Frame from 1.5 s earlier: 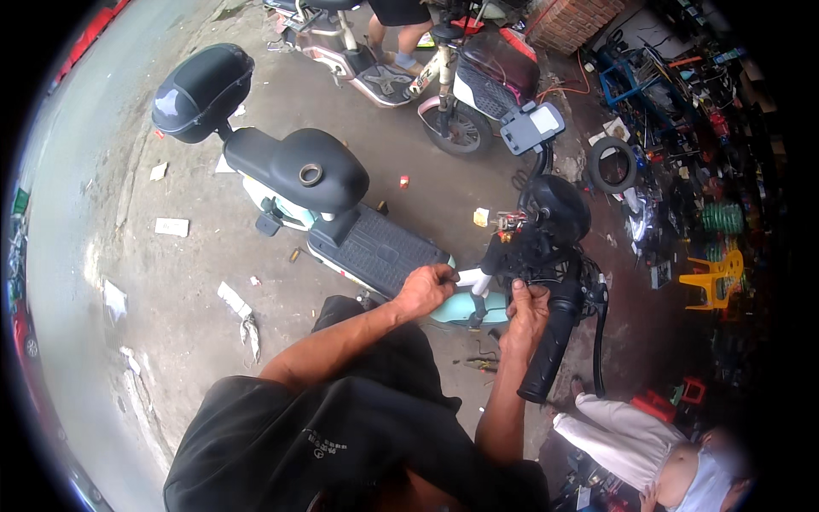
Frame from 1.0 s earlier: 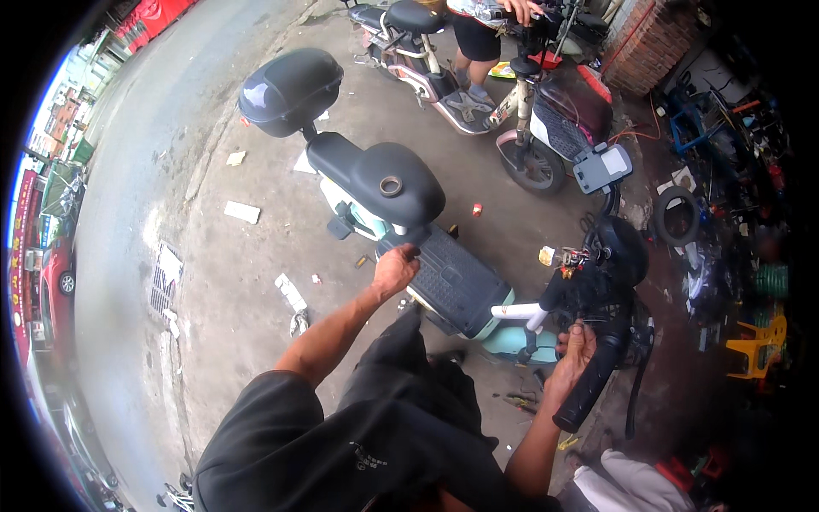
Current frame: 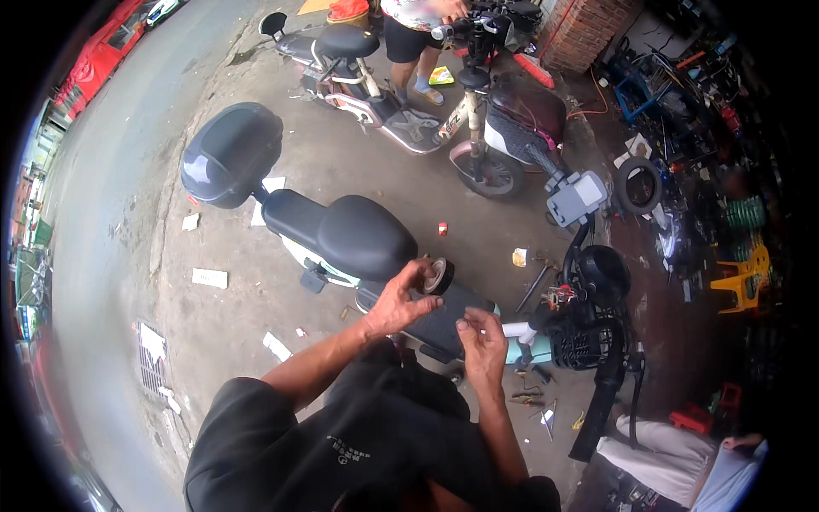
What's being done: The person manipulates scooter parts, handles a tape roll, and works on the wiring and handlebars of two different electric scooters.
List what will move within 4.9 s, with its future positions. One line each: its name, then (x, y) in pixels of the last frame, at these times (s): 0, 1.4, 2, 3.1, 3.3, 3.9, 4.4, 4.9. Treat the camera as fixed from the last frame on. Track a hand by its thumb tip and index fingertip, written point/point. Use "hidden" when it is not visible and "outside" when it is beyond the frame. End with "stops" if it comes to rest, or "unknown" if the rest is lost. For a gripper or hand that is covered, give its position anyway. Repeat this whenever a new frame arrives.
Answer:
black electrical tape roll: (436, 276) (457, 380) (461, 371) (493, 367) (498, 365) (490, 395) (486, 436) (458, 452)
left hand: (438, 302)/(430, 271) (453, 368)/(472, 353) (453, 358)/(465, 347) (475, 349)/(489, 344) (472, 349)/(482, 343) outside outside outside
right hand: (463, 323)/(469, 315) (456, 381)/(460, 371) (454, 374)/(461, 364) (479, 375)/(485, 368) (472, 372)/(476, 364) (463, 398)/(469, 394) (470, 437)/(477, 429) (446, 454)/(452, 449)

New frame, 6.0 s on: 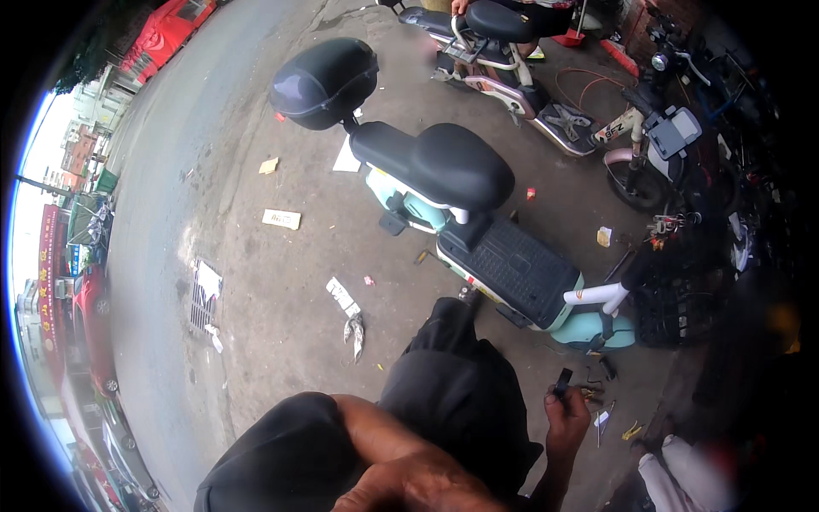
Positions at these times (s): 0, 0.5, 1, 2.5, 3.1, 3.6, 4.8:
black electrical tape roll: (563, 383) (572, 365) (603, 346) (604, 308) (602, 278) (606, 276) (621, 270)
left hand: outside (304, 503)/outside (563, 347)/(576, 330) (589, 306)/(597, 302) (596, 275)/(607, 269) (602, 265)/(611, 263) (586, 263)/(590, 252)
right hand: (550, 399)/(552, 396) (554, 382)/(558, 382) (588, 360)/(594, 346) (597, 331)/(599, 318) (596, 292)/(599, 287) (605, 289)/(608, 283) (596, 280)/(605, 267)

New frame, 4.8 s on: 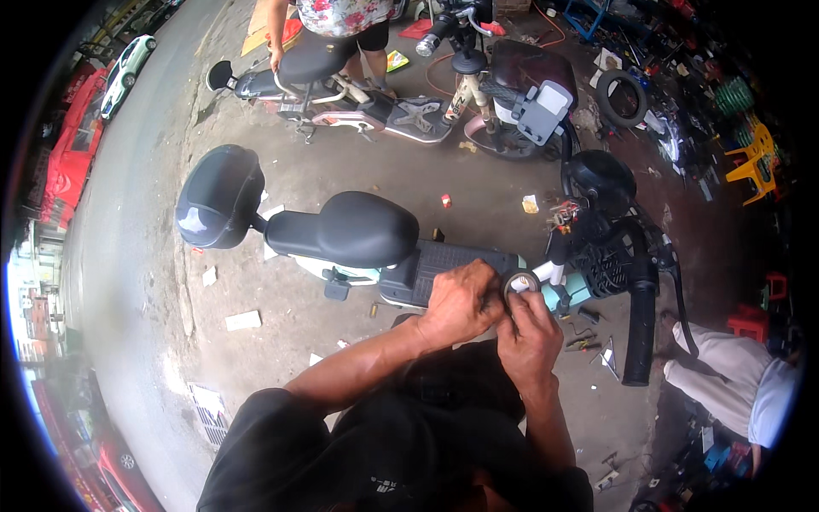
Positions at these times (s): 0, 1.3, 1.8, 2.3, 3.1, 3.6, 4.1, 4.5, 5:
black electrical tape roll: (520, 285) (475, 292) (480, 284) (476, 283) (498, 273) (501, 291) (506, 305) (505, 309) (504, 316)
left hand: (481, 296)/(480, 285) (476, 305)/(480, 286) (482, 301)/(486, 281) (472, 299)/(477, 280) (497, 289)/(492, 267) (491, 297)/(502, 284) (501, 284)/(507, 280) (497, 300)/(509, 291) (497, 305)/(503, 297)
right hand: (497, 309)/(501, 293) (499, 293)/(500, 286) (501, 290)/(503, 276) (501, 282)/(505, 276) (522, 262)/(501, 255) (509, 259)/(493, 278) (514, 251)/(500, 275) (513, 259)/(502, 286) (513, 264)/(502, 290)

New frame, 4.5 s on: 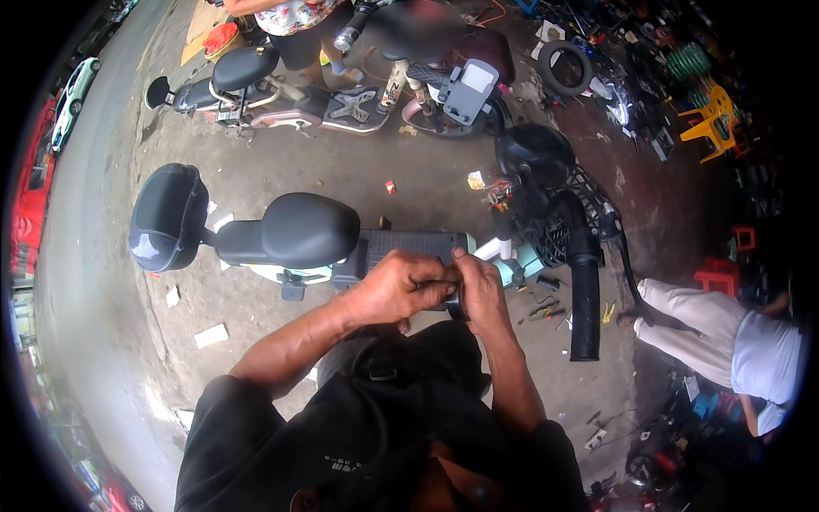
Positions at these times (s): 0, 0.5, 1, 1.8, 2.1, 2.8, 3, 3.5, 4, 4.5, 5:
black electrical tape roll: (456, 300) (455, 306) (447, 307) (484, 307) (512, 313) (488, 329) (487, 323) (462, 320) (463, 274) (492, 254) (512, 238)
left hand: (445, 292)/(457, 281) (446, 296)/(452, 288) (442, 295)/(449, 286) (480, 294)/(474, 293) (501, 329)/(499, 319) (477, 340)/(484, 333) (492, 343)/(493, 336) (453, 338)/(465, 320) (465, 299)/(465, 269) (494, 280)/(500, 238) (504, 256)/(527, 229)
right hand: (460, 247)/(453, 276) (460, 252)/(452, 279) (458, 256)/(444, 281) (513, 292)/(488, 296) (547, 301)/(511, 291) (505, 332)/(509, 329) (499, 325)/(506, 324) (483, 310)/(479, 311) (529, 279)/(544, 274) (538, 253)/(544, 242) (537, 262)/(544, 250)

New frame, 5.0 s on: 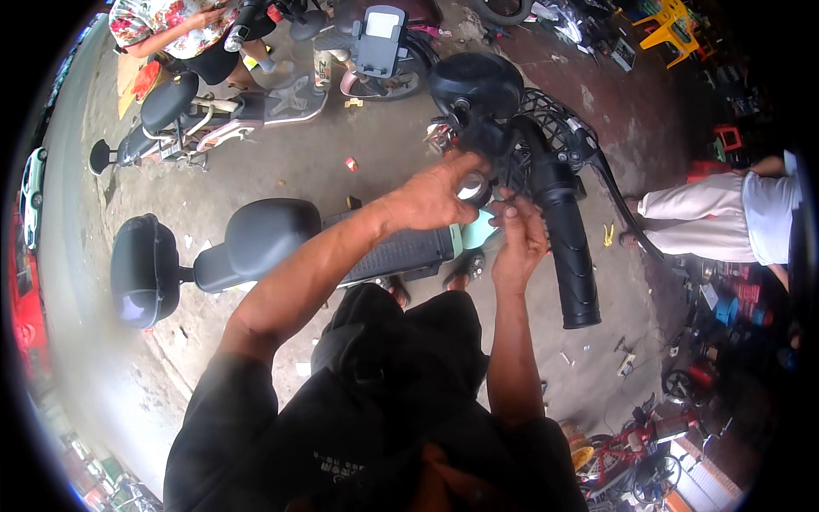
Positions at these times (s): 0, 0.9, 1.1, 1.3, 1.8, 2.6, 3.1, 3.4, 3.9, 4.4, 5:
black electrical tape roll: (472, 187) (489, 188) (483, 195) (513, 216) (516, 193) (517, 164) (518, 167) (522, 164) (501, 175) (495, 182) (501, 204)
left hand: (467, 210)/(487, 172) (475, 206)/(505, 174) (477, 216)/(492, 179) (506, 238)/(503, 207) (528, 257)/(529, 217) (489, 180)/(508, 172) (495, 186)/(515, 172) (497, 192)/(513, 178) (485, 205)/(495, 183) (473, 211)/(482, 194) (482, 239)/(483, 224)
right hand: (508, 207)/(513, 190) (508, 198)/(506, 186) (507, 201)/(510, 191) (510, 206)/(504, 191) (519, 209)/(502, 190) (517, 192)/(510, 180) (528, 193)/(520, 181) (528, 193)/(517, 187) (519, 192)/(518, 183) (521, 182)/(522, 182) (516, 175)/(519, 174)

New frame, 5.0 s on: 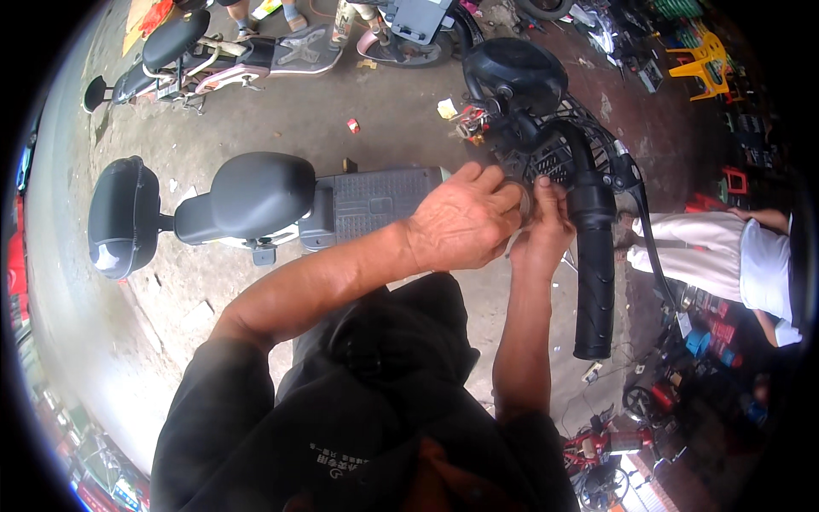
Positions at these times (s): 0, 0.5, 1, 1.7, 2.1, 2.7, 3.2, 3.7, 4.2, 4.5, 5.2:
black electrical tape roll: (521, 205) (514, 221) (517, 221) (544, 200) (542, 173) (510, 189) (516, 207) (527, 205) (543, 198) (537, 183) hidden
left hand: (494, 236)/(499, 221) (515, 203)/(524, 184) (520, 192)/(524, 180) (523, 191)/(523, 182) (537, 170)/(527, 173) (512, 202)/(511, 198) (515, 234)/(515, 212) (526, 189)/(533, 175) (524, 183)/(527, 176) (524, 168)/(522, 168) (468, 142)/(483, 151)
right hand: (541, 178)/(544, 177) (536, 191)/(534, 185) (552, 199)/(540, 182) (555, 194)/(559, 183) (548, 188)/(558, 178) (542, 188)/(543, 189) (536, 179)/(540, 177) (500, 210)/(541, 178) (526, 212)/(545, 182) (530, 205)/(542, 164) (484, 183)/(505, 169)

